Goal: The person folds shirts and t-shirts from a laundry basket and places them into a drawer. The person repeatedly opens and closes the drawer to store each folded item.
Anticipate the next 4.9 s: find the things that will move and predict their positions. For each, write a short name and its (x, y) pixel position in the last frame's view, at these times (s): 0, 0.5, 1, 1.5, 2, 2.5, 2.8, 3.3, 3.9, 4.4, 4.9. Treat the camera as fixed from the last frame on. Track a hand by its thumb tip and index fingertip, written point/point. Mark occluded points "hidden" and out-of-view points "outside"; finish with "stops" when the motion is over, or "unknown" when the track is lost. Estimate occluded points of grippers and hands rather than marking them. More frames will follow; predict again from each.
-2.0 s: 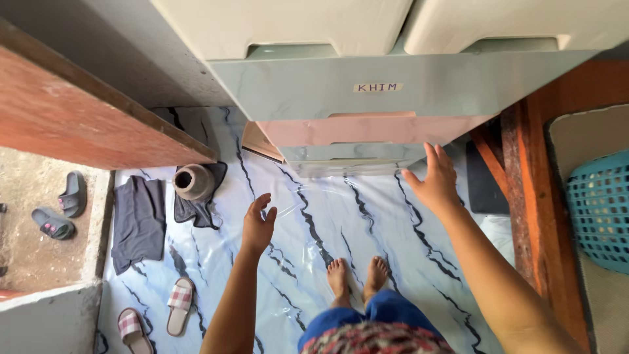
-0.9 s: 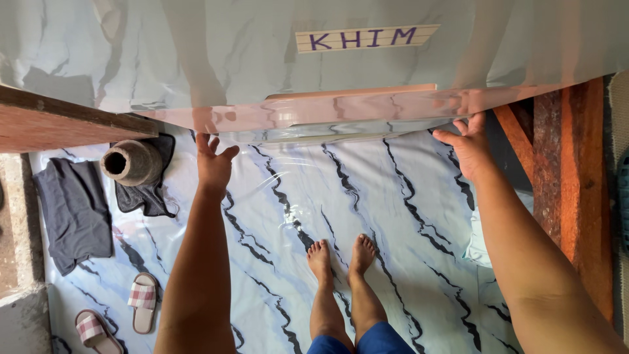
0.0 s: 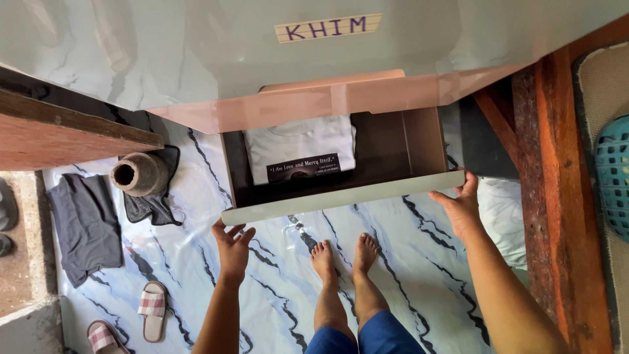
grey-green plastic drawer: (339, 167) (338, 173) outside stops
left hand: (252, 231)/(231, 219) (253, 239)/(234, 231) (256, 234)/(239, 215) (530, 167)/(546, 148) outside outside outside outside outside outside unknown
right hand: (429, 194)/(456, 169) (429, 209)/(455, 184) (445, 202)/(476, 179) outside outside outside outside outside outside outside outside

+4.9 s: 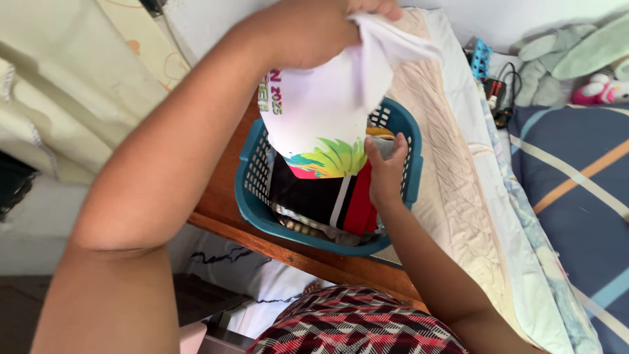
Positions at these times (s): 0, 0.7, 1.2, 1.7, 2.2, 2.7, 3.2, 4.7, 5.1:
white t-shirt with colorful leaf print: (329, 103) (336, 140) (336, 166) (343, 167) (337, 165) (321, 160) (321, 160) (336, 169) (335, 167)
left hand: (370, 33)/(399, 11) (263, 118)/(292, 75) (291, 130)/(296, 125) (306, 128)/(285, 106) (337, 135)/(325, 104) (379, 174)/(354, 130) (377, 176)/(370, 127) (331, 147)/(312, 123) (289, 139)/(282, 142)
right hand: (370, 140)/(399, 135) (405, 143)/(410, 116) (393, 142)/(411, 117) (398, 137)/(404, 130) (390, 135)/(399, 139) (374, 143)/(375, 125) (381, 187)/(390, 172) (387, 160)/(411, 130) (376, 160)/(405, 139)

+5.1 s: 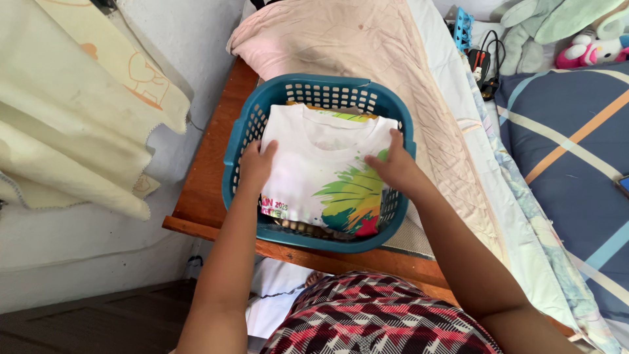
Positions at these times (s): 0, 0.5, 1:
left hand: (275, 145)/(268, 148) (283, 118)/(274, 112) (287, 126)/(286, 124)
right hand: (368, 158)/(396, 130) (373, 145)/(378, 127) (380, 136)/(380, 127)

